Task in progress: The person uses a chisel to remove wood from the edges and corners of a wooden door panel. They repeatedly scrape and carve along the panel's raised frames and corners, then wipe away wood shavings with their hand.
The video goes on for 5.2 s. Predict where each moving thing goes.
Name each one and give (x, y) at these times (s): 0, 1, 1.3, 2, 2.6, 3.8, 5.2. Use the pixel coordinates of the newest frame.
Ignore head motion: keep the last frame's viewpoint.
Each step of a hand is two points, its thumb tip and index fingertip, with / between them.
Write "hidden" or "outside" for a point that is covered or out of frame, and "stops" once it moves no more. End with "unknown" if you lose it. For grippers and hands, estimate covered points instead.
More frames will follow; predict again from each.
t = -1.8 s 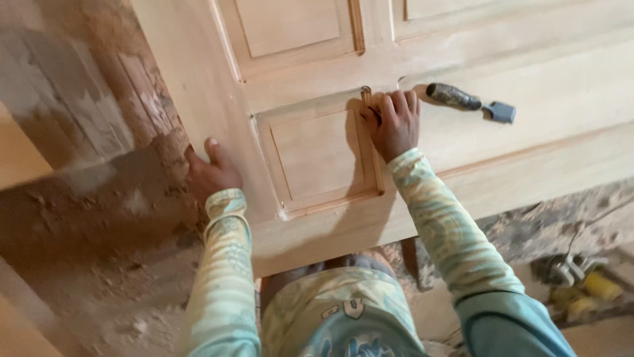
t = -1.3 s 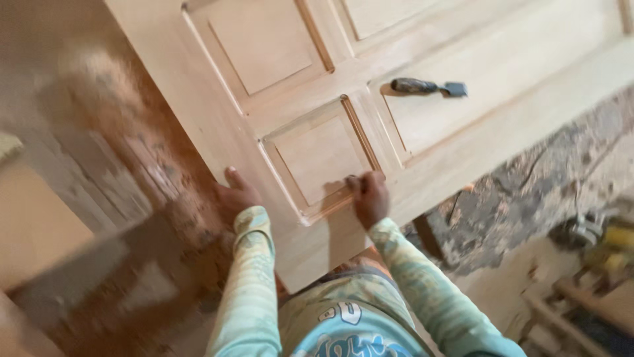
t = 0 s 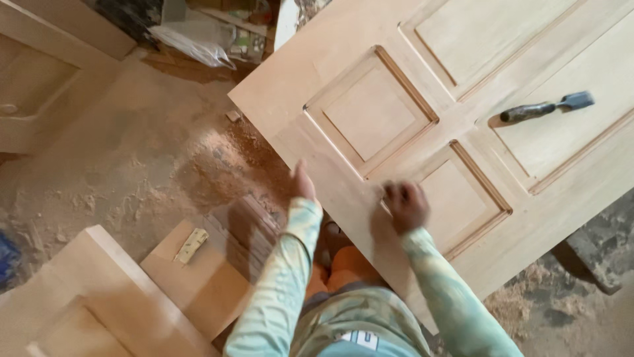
small dark red sandpaper block: (386, 191) (328, 141) (307, 119) (338, 190) (375, 184) hidden (437, 139)
left hand: (301, 161)/(295, 167) (260, 53)/(240, 43) (260, 52)/(241, 45) (260, 53)/(243, 47) (261, 52)/(246, 47) (261, 53)/(247, 52) (262, 55)/(249, 53)
right hand: (391, 187)/(396, 190) (302, 145)/(320, 115) (295, 132)/(313, 104) (335, 181)/(348, 162) (368, 179)/(368, 161) (404, 184)/(390, 167) (436, 148)/(423, 135)

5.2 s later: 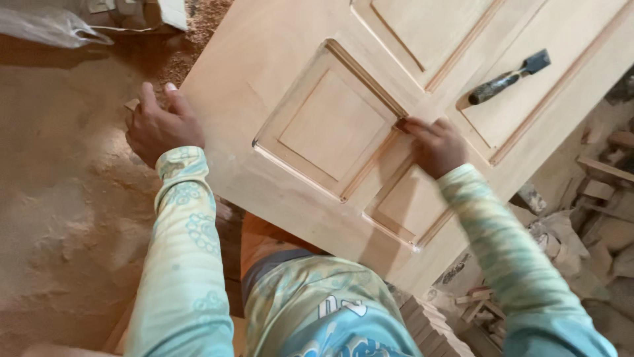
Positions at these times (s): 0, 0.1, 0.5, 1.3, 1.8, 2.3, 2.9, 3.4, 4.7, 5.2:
chisel with black and yellow handle: (509, 78) (509, 78) (509, 78) (509, 78) (509, 78) (509, 78) (509, 78) (510, 88) (304, 187) (350, 147)
small dark red sandpaper block: (403, 125) (392, 139) (350, 195) (312, 180) (262, 149) (276, 158) (333, 185) stops
left hand: (171, 87)/(147, 84) (168, 83)/(146, 82) (166, 83)/(152, 89) (170, 85)/(159, 94) (170, 85)/(161, 97) (169, 85)/(161, 97) (177, 86)/(180, 99) (169, 84)/(168, 101) (169, 84)/(164, 99) (166, 81)/(163, 98)
right hand: (411, 152)/(396, 139) (392, 171)/(377, 151) (370, 195)/(353, 178) (314, 206)/(309, 184) (288, 187)/(272, 158) (293, 183)/(267, 162) (432, 139)/(442, 131) (513, 71)/(501, 77) (312, 194)/(300, 174) (354, 167)/(356, 147)

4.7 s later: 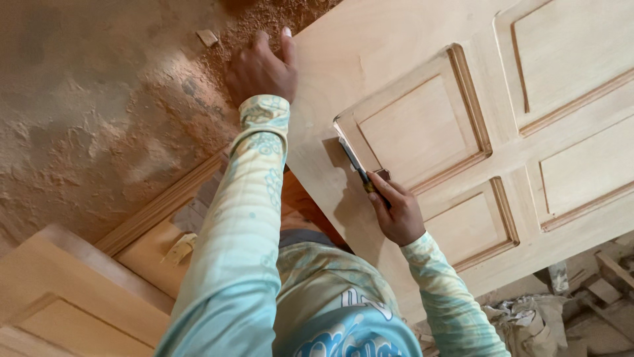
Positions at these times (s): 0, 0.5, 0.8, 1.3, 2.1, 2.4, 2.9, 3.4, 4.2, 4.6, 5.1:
chisel with black and yellow handle: (366, 178) (423, 157) (448, 150) (449, 153) (449, 153) (449, 153) (432, 149) (412, 177) stops
small dark red sandpaper block: (381, 177) (381, 177) (381, 177) (347, 170) (347, 150) (379, 148) (429, 145) (476, 143) (487, 128) (480, 120) (473, 157)
left hand: (280, 26)/(263, 39) (279, 22)/(264, 37) (276, 25)/(267, 49) (282, 25)/(268, 45) (283, 21)/(269, 41) (284, 25)/(274, 44) (284, 23)/(271, 40) (284, 24)/(271, 41) (283, 21)/(271, 37) (283, 27)/(272, 49) (281, 21)/(271, 42)
right hand: (370, 188)/(367, 165) (419, 179)/(430, 160) (437, 171)/(448, 158) (361, 189)/(359, 164) (351, 159)/(344, 127) (359, 179)/(348, 159) (423, 164)/(439, 142) (490, 146)/(494, 148) (478, 111)/(503, 107) (474, 99)/(495, 104) (474, 160)/(491, 168)

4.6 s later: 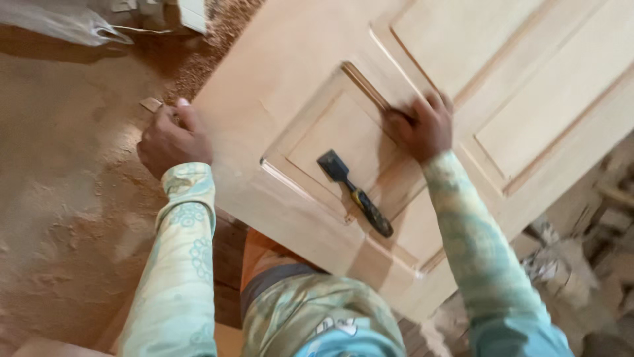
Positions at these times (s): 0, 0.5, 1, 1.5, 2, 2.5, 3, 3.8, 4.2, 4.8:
chisel with black and yellow handle: (355, 192) (355, 192) (353, 185) (449, 175) (452, 170) (447, 170) (448, 170) (445, 164) (454, 167) (449, 167)
small dark red sandpaper block: (399, 116) (411, 148) (410, 202) stops
right hand: (383, 102)/(402, 100) (410, 153)/(427, 155) (350, 197)/(363, 177) (444, 190)/(445, 167) (441, 173)/(447, 153) (438, 167)/(443, 152) (438, 163)/(443, 151) (436, 161)/(440, 150) (442, 161)/(447, 150) (434, 160)/(439, 148)

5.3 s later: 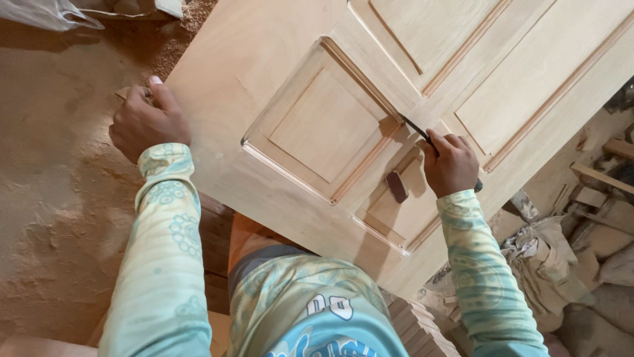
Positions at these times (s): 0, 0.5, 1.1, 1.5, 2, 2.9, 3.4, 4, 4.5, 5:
chisel with black and yellow handle: (438, 150) (402, 115) (377, 73) (378, 75) (382, 70) (378, 69) (387, 64) (291, 131) (266, 107) (279, 87)
left hand: (152, 78)/(155, 100) (152, 78)/(153, 98) (154, 79)/(155, 102) (153, 78)/(156, 103) (152, 76)/(156, 101) (153, 78)/(159, 103) (155, 77)/(152, 96) (154, 75)/(154, 95) (259, 93)/(261, 47) (280, 82)/(289, 55)
right hand: (424, 141)/(429, 132) (397, 110)/(398, 101) (366, 66)/(368, 61) (365, 67)/(367, 60) (367, 65)/(370, 59) (366, 63)/(367, 59) (374, 58)/(375, 53) (295, 111)/(287, 111) (262, 116)/(265, 101) (273, 102)/(282, 87)

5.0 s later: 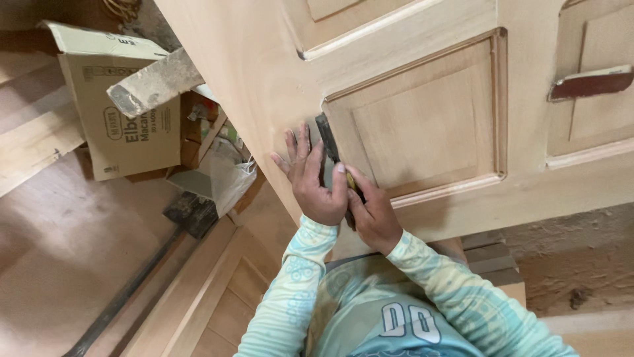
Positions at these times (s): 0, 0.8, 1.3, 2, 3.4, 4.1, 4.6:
chisel with black and yellow handle: (343, 171) (342, 169) (340, 172) (341, 170) (340, 167) (333, 167) (380, 169)
left hand: (340, 167)/(324, 142) (336, 163)/(325, 138) (334, 165)/(325, 137) (335, 165)/(325, 138) (334, 160)/(325, 131) (326, 160)/(320, 131) (377, 160)/(375, 151)
right hand: (351, 186)/(345, 163) (348, 186)/(341, 165) (347, 188)/(341, 164) (349, 186)/(343, 162) (346, 183)/(341, 161) (336, 183)/(331, 157) (391, 188)/(391, 161)

